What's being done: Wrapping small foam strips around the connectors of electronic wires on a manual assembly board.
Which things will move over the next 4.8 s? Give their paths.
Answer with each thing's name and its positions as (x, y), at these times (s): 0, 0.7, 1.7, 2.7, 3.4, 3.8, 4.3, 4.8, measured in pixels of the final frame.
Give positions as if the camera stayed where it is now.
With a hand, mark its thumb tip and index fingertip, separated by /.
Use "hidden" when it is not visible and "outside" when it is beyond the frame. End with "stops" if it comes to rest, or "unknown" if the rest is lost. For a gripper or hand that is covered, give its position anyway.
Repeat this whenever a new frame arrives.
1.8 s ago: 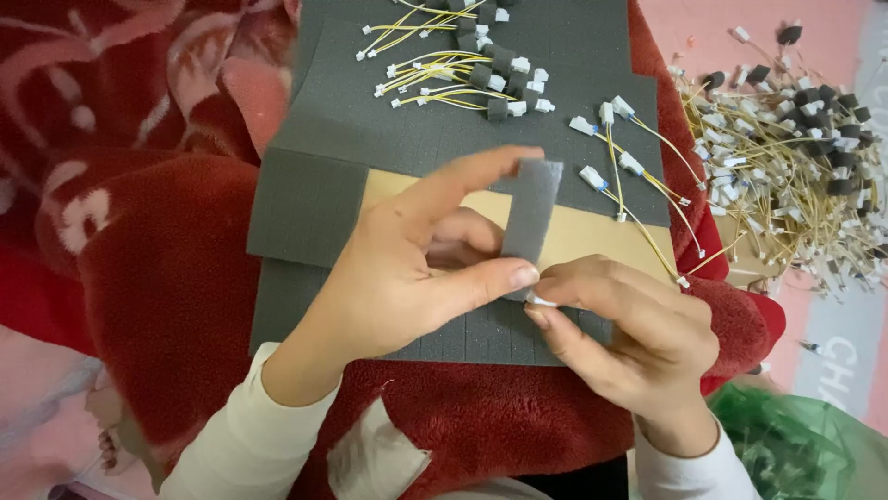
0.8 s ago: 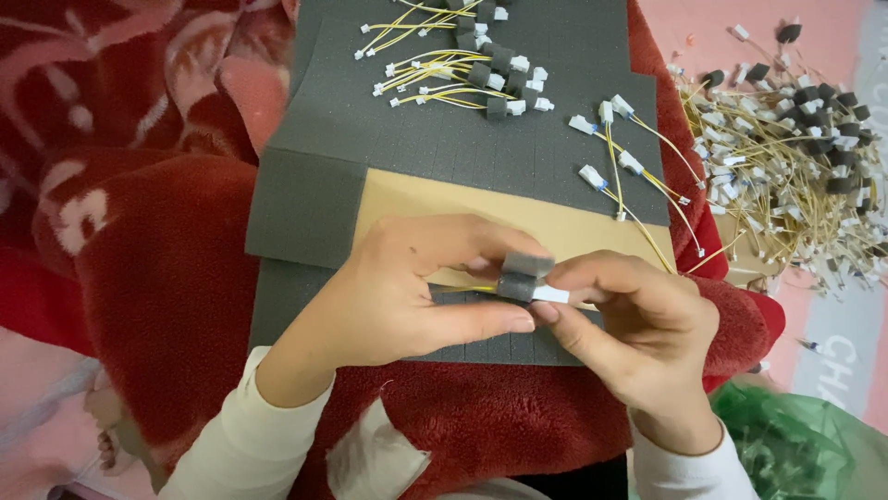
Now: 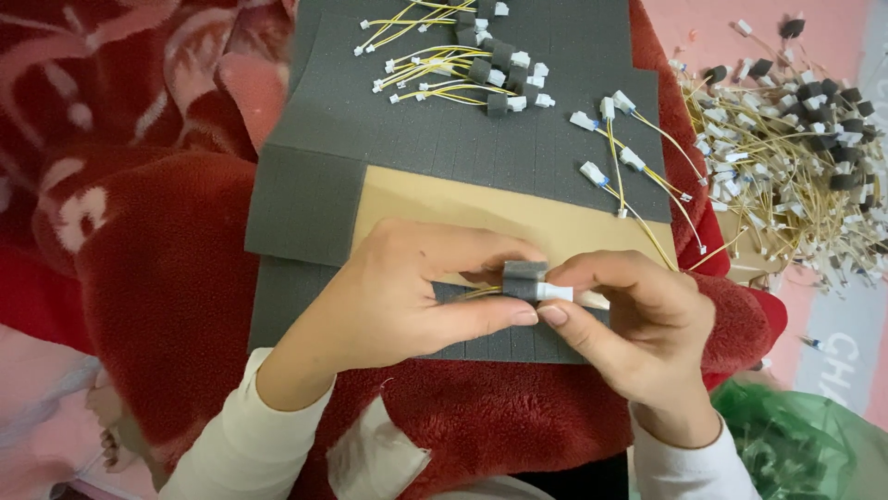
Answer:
yellow wire with white connectors: (494, 290) (493, 288) (500, 302) (454, 97) stops
gray foam strip: (522, 281) (523, 287) (533, 306) (489, 104) stops
yellow wire with white connectors: (635, 215) (635, 215) (635, 215) (604, 198) (636, 123) (791, 127) (449, 167) (450, 148)
gray foam strip: hidden hidden hidden hidden (351, 221) (352, 218) (339, 213) (183, 169)
left hand: (531, 313)/(542, 277) (525, 320)/(542, 275) (537, 333)/(529, 305) (404, 167)/(405, 134) (351, 274)/(349, 234) (334, 268)/(353, 234) (303, 246)/(329, 199) (107, 219)/(75, 152)
right hand: (548, 305)/(562, 283) (548, 305)/(562, 281) (556, 319)/(566, 281) (598, 201)/(590, 168) (622, 146)/(628, 113) (772, 144)/(778, 125) (512, 161)/(535, 143) (508, 162)/(518, 162)

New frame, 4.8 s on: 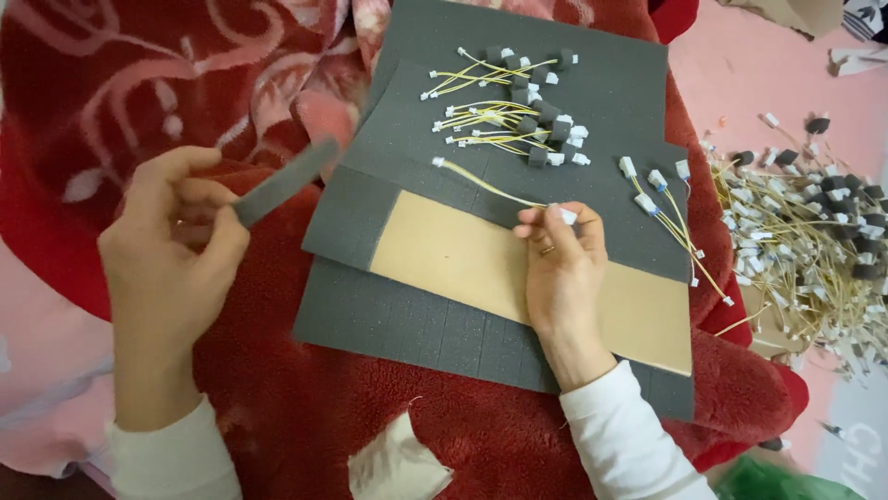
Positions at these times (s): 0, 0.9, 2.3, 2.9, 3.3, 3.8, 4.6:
yellow wire with white connectors: (502, 193) (559, 214) (494, 229) (497, 234) (497, 230) (503, 225) (504, 224)
gray foam strip: (284, 182) (550, 284) (530, 300) (527, 302) (527, 305) (520, 316) (507, 321)
left hand: (220, 214)/(214, 159) (549, 302)/(507, 312) (558, 274)/(556, 303) (557, 269)/(554, 304) (554, 270)/(549, 306) (551, 269)/(517, 311) (548, 277)/(493, 307)
right hand: (551, 212)/(560, 212) (620, 258)/(630, 253) (585, 281)/(577, 271) (585, 279)/(576, 279) (577, 281)/(572, 287) (571, 280)/(582, 280) (566, 277)/(574, 275)

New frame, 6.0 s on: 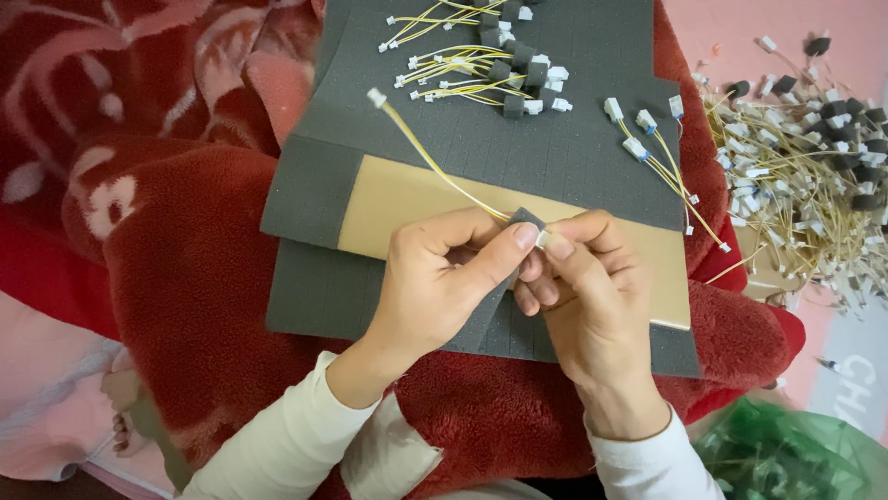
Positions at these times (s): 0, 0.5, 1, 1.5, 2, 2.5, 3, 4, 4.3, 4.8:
yellow wire with white connectors: (455, 186) (463, 189) (443, 216) (480, 218) (501, 275) (461, 266) (491, 269) (496, 266) (513, 264) (494, 277)
gray foam strip: (497, 285) (485, 299) (504, 284) (552, 250) (529, 242) (557, 211) (568, 256) (563, 280) (566, 310) (547, 266)
left hand: (528, 235)/(521, 279) (526, 242)/(511, 278) (528, 262)/(530, 259) (517, 272)/(515, 212) (522, 244)/(508, 250) (530, 268)/(530, 161) (541, 289)/(553, 274) (536, 277)/(560, 249) (536, 297)/(565, 252) (533, 283)/(552, 242)
right hand: (555, 241)/(550, 244) (536, 264)/(549, 260) (553, 258)/(559, 254) (587, 259)/(592, 255) (545, 301)/(552, 281) (560, 304)/(575, 291) (563, 298)/(581, 283) (574, 271)/(587, 266) (585, 263)/(596, 259) (568, 288)/(586, 248)

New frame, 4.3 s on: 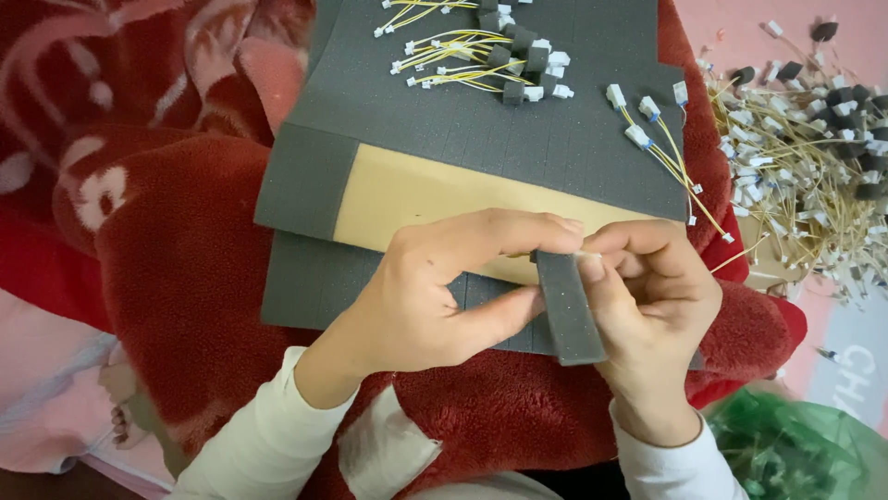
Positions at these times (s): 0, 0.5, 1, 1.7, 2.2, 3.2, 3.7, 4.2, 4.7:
yellow wire with white connectors: (513, 256) (493, 269) (493, 272) (490, 264) (496, 268) (488, 277) (493, 280) (530, 271) (515, 304)
gray foam strip: (568, 303) (548, 257) (540, 260) (538, 262) (535, 268) (532, 277) (533, 276) (536, 273) (529, 310)
left hand: (537, 289)/(567, 243) (533, 275)/(554, 233) (540, 279)/(559, 241) (537, 281)/(555, 242) (530, 284)/(555, 245) (536, 297)/(557, 263) (535, 308)/(556, 252) (534, 284)/(549, 241) (532, 329)/(514, 315)
right hand: (587, 254)/(598, 250) (570, 280)/(588, 239) (565, 284)/(580, 257) (561, 290)/(573, 267) (562, 297)/(581, 271) (561, 296)/(571, 277) (563, 290)/(573, 266) (555, 284)/(565, 269) (556, 320)/(550, 304)

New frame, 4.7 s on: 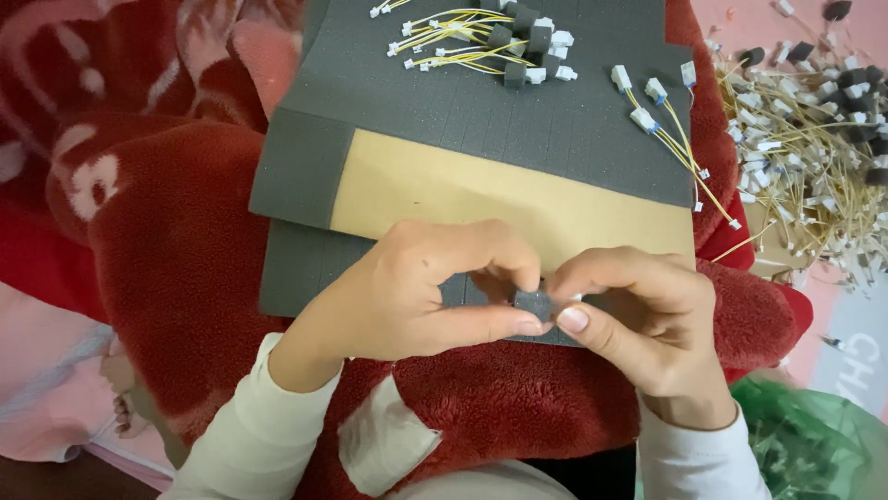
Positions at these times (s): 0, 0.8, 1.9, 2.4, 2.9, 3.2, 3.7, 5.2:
yellow wire with white connectors: (519, 297) (487, 105) (483, 71) stops
gray foam strip: (533, 303) (529, 98) (532, 72) stops
yellow wire with white connectors: (691, 132) (736, 93) outside (413, 137) (417, 95) (472, 52) (474, 145) (429, 176)
gray foam strip: hidden hidden (345, 193) (365, 200) (274, 206) (360, 267) (519, 221) (496, 265)
left hand: (535, 322)/(517, 308) (464, 111)/(466, 131) (342, 231)/(324, 179) (349, 245)/(355, 213) (237, 253)/(242, 218) (338, 258)/(380, 264) (512, 234)/(496, 190) (530, 227)/(526, 276)
right hand: (561, 312)/(555, 296) (704, 137)/(689, 125) outside (497, 100)/(498, 106) (493, 110)/(493, 108) (548, 90)/(547, 75) (582, 160)/(559, 136) (564, 237)/(564, 215)

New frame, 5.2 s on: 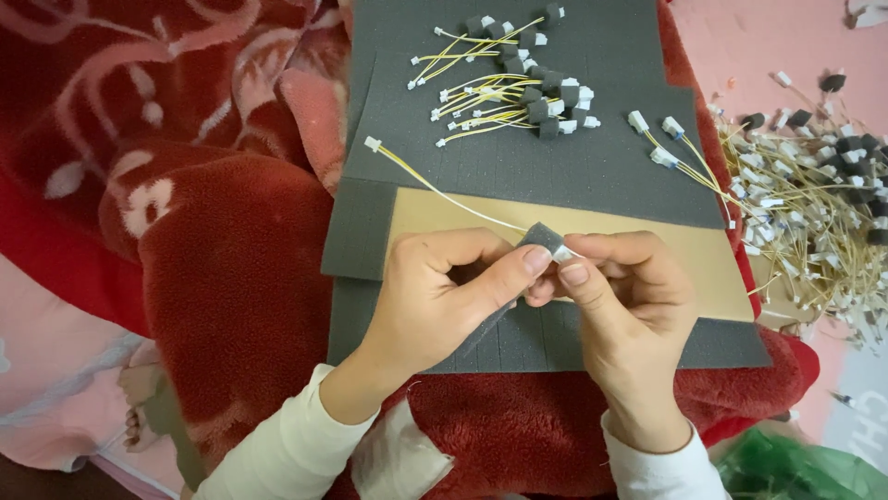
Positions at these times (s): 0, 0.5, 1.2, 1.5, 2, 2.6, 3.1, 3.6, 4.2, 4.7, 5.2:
yellow wire with white connectors: (465, 208) (468, 209) (466, 206) (471, 203) (465, 235) (484, 196) (487, 204) (463, 214) (495, 213) (496, 283) (482, 278)
gray foam strip: (511, 289) (511, 290) (512, 290) (513, 290) (545, 266) (545, 259) (544, 265) (520, 293) (558, 265) (534, 221) (583, 248)
left hand: (543, 256)/(537, 300) (539, 254)/(528, 307) (541, 252)/(528, 310) (538, 252)/(532, 306) (551, 273)/(560, 310) (541, 266)/(535, 312) (538, 270)/(524, 301) (530, 266)/(514, 301) (535, 288)/(522, 184) (534, 240)/(478, 282) (562, 282)/(547, 283)
right hand: (571, 268)/(571, 250) (564, 271)/(568, 254) (567, 269)/(571, 253) (564, 269)/(572, 260) (588, 289)/(583, 265) (566, 289)/(591, 280) (558, 292)/(585, 281) (519, 316)/(526, 298) (584, 299)/(601, 286) (555, 315)/(555, 307) (571, 317)/(578, 318)

